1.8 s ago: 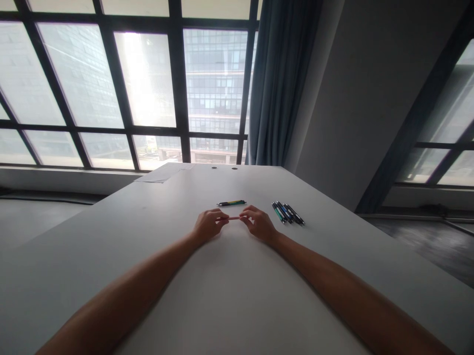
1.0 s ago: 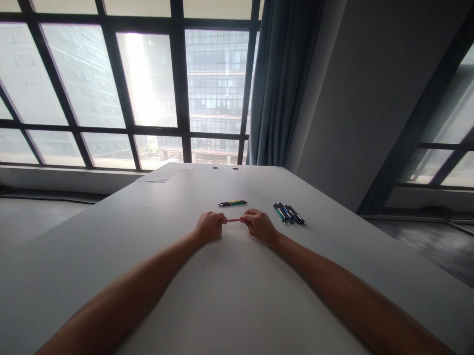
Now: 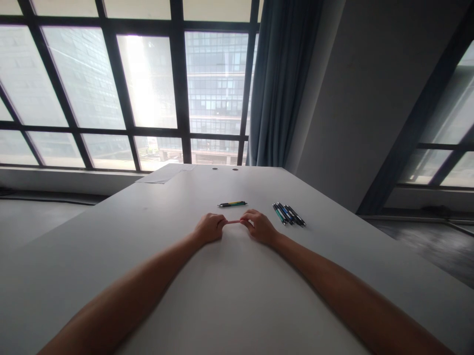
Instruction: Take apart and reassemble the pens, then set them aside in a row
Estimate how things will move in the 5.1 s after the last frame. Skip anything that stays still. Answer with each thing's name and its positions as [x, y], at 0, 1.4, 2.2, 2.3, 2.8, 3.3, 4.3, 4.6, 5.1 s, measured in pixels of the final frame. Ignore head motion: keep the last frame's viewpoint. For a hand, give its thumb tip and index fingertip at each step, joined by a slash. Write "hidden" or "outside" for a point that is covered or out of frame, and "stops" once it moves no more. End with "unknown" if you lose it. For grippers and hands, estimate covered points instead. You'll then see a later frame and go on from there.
pink pen: [231, 222] [231, 221] [231, 223] [231, 223] [225, 221] [224, 220] [222, 217] [222, 217] [217, 222]
left hand: [225, 222]/[227, 226] [225, 222]/[225, 224] [226, 222]/[226, 224] [226, 223]/[226, 224] [224, 221]/[224, 222] [219, 221]/[223, 220] [220, 217]/[222, 217] [220, 217]/[222, 217] [231, 222]/[231, 221]
right hand: [242, 221]/[240, 223] [242, 221]/[241, 221] [242, 219]/[241, 223] [242, 221]/[241, 222] [252, 217]/[250, 218] [252, 218]/[251, 220] [255, 209]/[254, 210] [253, 213]/[248, 203] [238, 219]/[233, 219]

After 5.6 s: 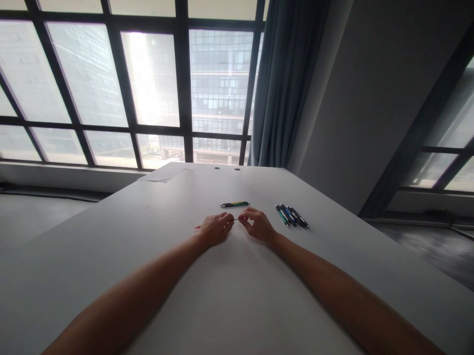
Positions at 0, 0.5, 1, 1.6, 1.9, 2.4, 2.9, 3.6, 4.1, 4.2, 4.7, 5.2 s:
pink pen: [216, 224] [211, 223] [211, 223] [206, 220] [206, 219] [215, 214] [220, 218] [221, 219] [214, 218] [213, 216] [211, 216] [215, 218]
thin ink refill: [236, 220] [233, 219] [234, 218] [248, 209] [247, 215] [247, 217] [247, 217] [248, 218] [245, 220] [248, 214] [245, 213] [235, 212]
left hand: [232, 223]/[235, 222] [229, 220]/[227, 222] [227, 221]/[229, 222] [224, 217]/[224, 217] [220, 217]/[223, 213] [226, 218]/[234, 216] [227, 222]/[233, 223] [216, 213]/[223, 210] [224, 217]/[225, 219] [221, 214]/[223, 216] [220, 212]/[222, 215] [225, 215]/[227, 215]
right hand: [241, 219]/[239, 220] [253, 213]/[252, 215] [250, 213]/[247, 211] [254, 212]/[252, 214] [252, 217]/[252, 219] [248, 217]/[246, 214] [250, 216]/[249, 216] [256, 212]/[255, 212] [249, 218]/[248, 219] [251, 213]/[249, 215] [249, 213]/[247, 215] [240, 217]/[241, 212]

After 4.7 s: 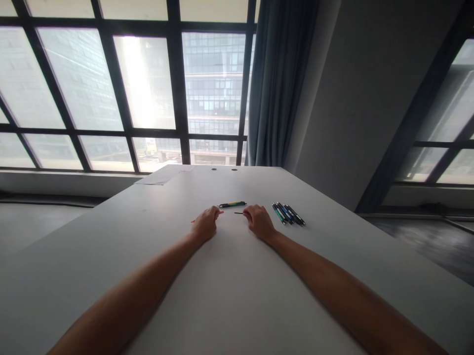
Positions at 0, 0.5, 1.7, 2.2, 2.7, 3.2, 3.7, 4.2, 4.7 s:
thin ink refill: [241, 213] [232, 213] hidden [231, 216] stops
left hand: [216, 213]/[219, 215] [222, 216]/[224, 216] [226, 217]/[223, 218] [225, 217]/[227, 218] [227, 219]/[229, 219] [229, 221]/[230, 220] [229, 221]/[228, 223] stops
right hand: [246, 213]/[244, 215] [237, 217]/[237, 212] [243, 215]/[242, 217] [237, 216]/[237, 218] [236, 216]/[235, 218] [233, 217]/[233, 219] [233, 217]/[232, 220] [253, 206]/[249, 203] [250, 212]/[249, 213]

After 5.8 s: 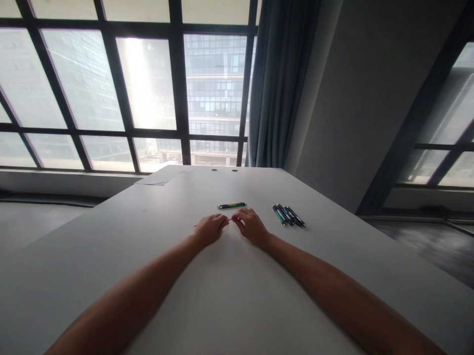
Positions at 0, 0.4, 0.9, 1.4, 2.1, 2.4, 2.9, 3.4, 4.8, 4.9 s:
pink pen: [214, 222] [215, 223] [215, 223] [215, 222] [215, 222] [215, 222] [216, 222] [229, 220] [259, 201] [257, 201]
right hand: [233, 218]/[232, 221] [233, 218]/[231, 221] [232, 218]/[233, 223] [233, 222]/[233, 223] [233, 222]/[233, 222] [233, 222]/[233, 223] [233, 221]/[235, 226] [237, 218]/[231, 210] [258, 187]/[252, 202] [248, 197]/[248, 205]

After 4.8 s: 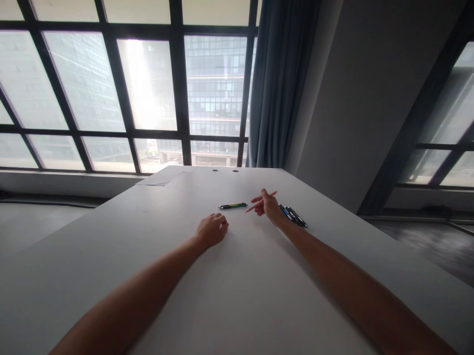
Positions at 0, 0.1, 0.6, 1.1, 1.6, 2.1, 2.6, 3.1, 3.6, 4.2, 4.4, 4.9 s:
pink pen: [261, 202] [258, 202] [256, 217] [251, 220] [245, 222] [245, 222] [245, 220] [289, 195] [306, 219] [301, 219] stops
left hand: [227, 224]/[226, 226] [227, 224]/[226, 226] [227, 224]/[226, 226] [227, 224]/[226, 226] [241, 243]/[246, 234] [241, 240]/[245, 234] [238, 236]/[245, 227] [236, 231]/[233, 234] [235, 230]/[233, 233] stops
right hand: [260, 188]/[253, 202] [250, 197]/[250, 206] [246, 219]/[246, 221] [244, 211]/[244, 214] [241, 215]/[242, 211] [241, 214]/[242, 213] [249, 218]/[239, 207] [285, 194]/[288, 187] [296, 211]/[300, 211] [266, 204]/[263, 201] [241, 209]/[238, 206] [241, 215]/[239, 214]

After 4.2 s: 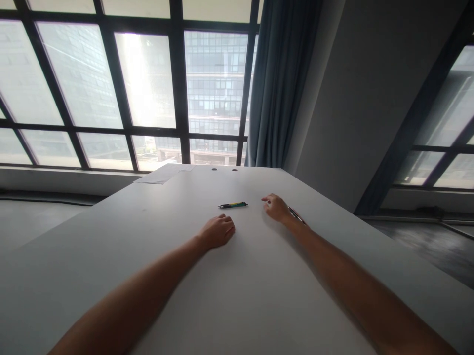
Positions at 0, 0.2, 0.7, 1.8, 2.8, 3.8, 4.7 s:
green and black pen: [233, 205] [232, 205] [236, 212] [233, 219] [231, 219] [229, 219] [225, 221]
left hand: [235, 229]/[232, 233] [235, 228]/[232, 232] [233, 227]/[231, 230] [230, 222]/[231, 218] [228, 221]/[228, 222] stops
right hand: [266, 203]/[262, 200] [241, 208]/[237, 205] [241, 214]/[239, 213] [239, 212]/[241, 226] [237, 217]/[236, 220] [237, 218]/[237, 218] [249, 215]/[248, 213]

